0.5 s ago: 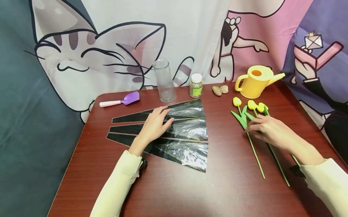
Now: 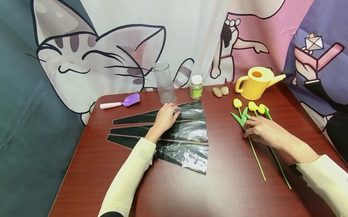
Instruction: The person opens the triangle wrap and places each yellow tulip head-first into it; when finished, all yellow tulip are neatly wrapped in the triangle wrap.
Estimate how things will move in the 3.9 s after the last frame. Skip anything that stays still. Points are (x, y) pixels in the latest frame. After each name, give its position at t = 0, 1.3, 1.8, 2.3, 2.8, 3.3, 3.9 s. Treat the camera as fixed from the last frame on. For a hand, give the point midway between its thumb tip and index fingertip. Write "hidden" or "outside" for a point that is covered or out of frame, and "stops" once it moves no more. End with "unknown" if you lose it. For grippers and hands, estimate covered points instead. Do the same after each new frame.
yellow tulip with green stem: (249, 137) (245, 136) (239, 135) (221, 125) (225, 103) (239, 102) (229, 102)
left hand: (180, 111) (196, 111) (196, 111) (194, 110) stops
right hand: (248, 138) (245, 136) (239, 135) (224, 125) (225, 105) (241, 105) (230, 104)

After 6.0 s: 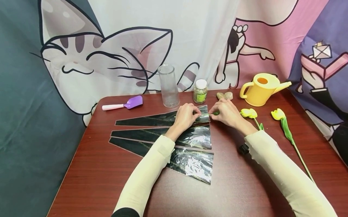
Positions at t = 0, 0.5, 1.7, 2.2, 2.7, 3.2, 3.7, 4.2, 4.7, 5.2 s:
yellow tulip with green stem: (211, 116) (208, 115) (209, 118) (208, 118) (208, 117) (197, 116) (186, 118) (182, 118) (179, 118) (179, 118)
right hand: (211, 115) (208, 114) (234, 116) (233, 117) (232, 116) (218, 116) (211, 115) (210, 116) (216, 113) (224, 116)

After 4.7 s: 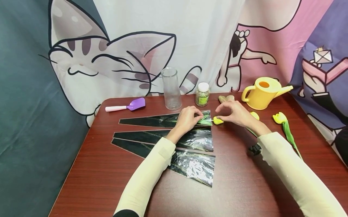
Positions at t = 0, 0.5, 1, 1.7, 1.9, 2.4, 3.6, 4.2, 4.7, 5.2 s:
yellow tulip with green stem: (181, 120) (181, 120) (181, 120) (179, 121) (176, 121) (170, 121) (168, 120) stops
left hand: (203, 117) (203, 117) (203, 117) (203, 117) (204, 117) (205, 116) (205, 114) (203, 120) (202, 134) (203, 137)
right hand: (217, 116) (226, 119) (224, 121) (222, 119) (219, 119) (213, 117) (216, 116) (227, 120) (268, 132) (278, 154)

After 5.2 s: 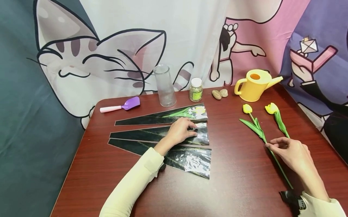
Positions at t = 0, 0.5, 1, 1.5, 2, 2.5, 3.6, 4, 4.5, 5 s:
yellow tulip with green stem: (268, 147) (268, 147) (268, 147) (267, 145) (269, 142) (259, 136) (242, 124) (249, 120) stops
right hand: (270, 144) (267, 145) (268, 144) (270, 144) (272, 141) (260, 136) (244, 122) (252, 117) (250, 117) (247, 117)

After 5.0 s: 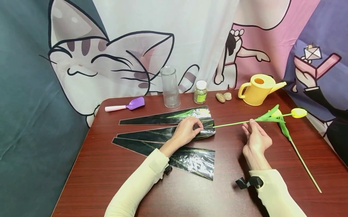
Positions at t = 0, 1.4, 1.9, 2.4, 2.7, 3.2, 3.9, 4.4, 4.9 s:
yellow tulip with green stem: (251, 122) (220, 126) (217, 129) (212, 130) (211, 131) (211, 131) (211, 130) (207, 130) (197, 130)
black and clear triangle wrap: (173, 133) (176, 132) (176, 129) (177, 129) (178, 129) (178, 129) (178, 129) (178, 129) (181, 129)
left hand: (203, 129) (206, 127) (207, 127) (206, 129) (206, 128) (206, 128) (206, 128) (206, 128) (210, 128)
right hand: (252, 120) (221, 127) (219, 130) (221, 131) (231, 122) (243, 127) (243, 129) (240, 129) (229, 130)

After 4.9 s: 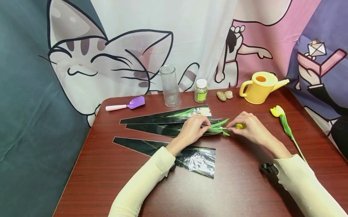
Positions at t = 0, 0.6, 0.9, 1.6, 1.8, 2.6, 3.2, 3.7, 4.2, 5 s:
yellow tulip with green stem: (197, 129) (190, 129) (188, 129) (187, 130) (187, 129) (183, 129) (175, 129) (173, 129) (170, 130) (170, 130)
left hand: (210, 127) (210, 127) (211, 127) (210, 127) (210, 127) (211, 126) (212, 126) (210, 126) (209, 126) (209, 144)
right hand: (229, 129) (221, 127) (221, 126) (229, 125) (234, 131) (231, 129) (222, 128) (222, 128) (229, 128) (255, 126)

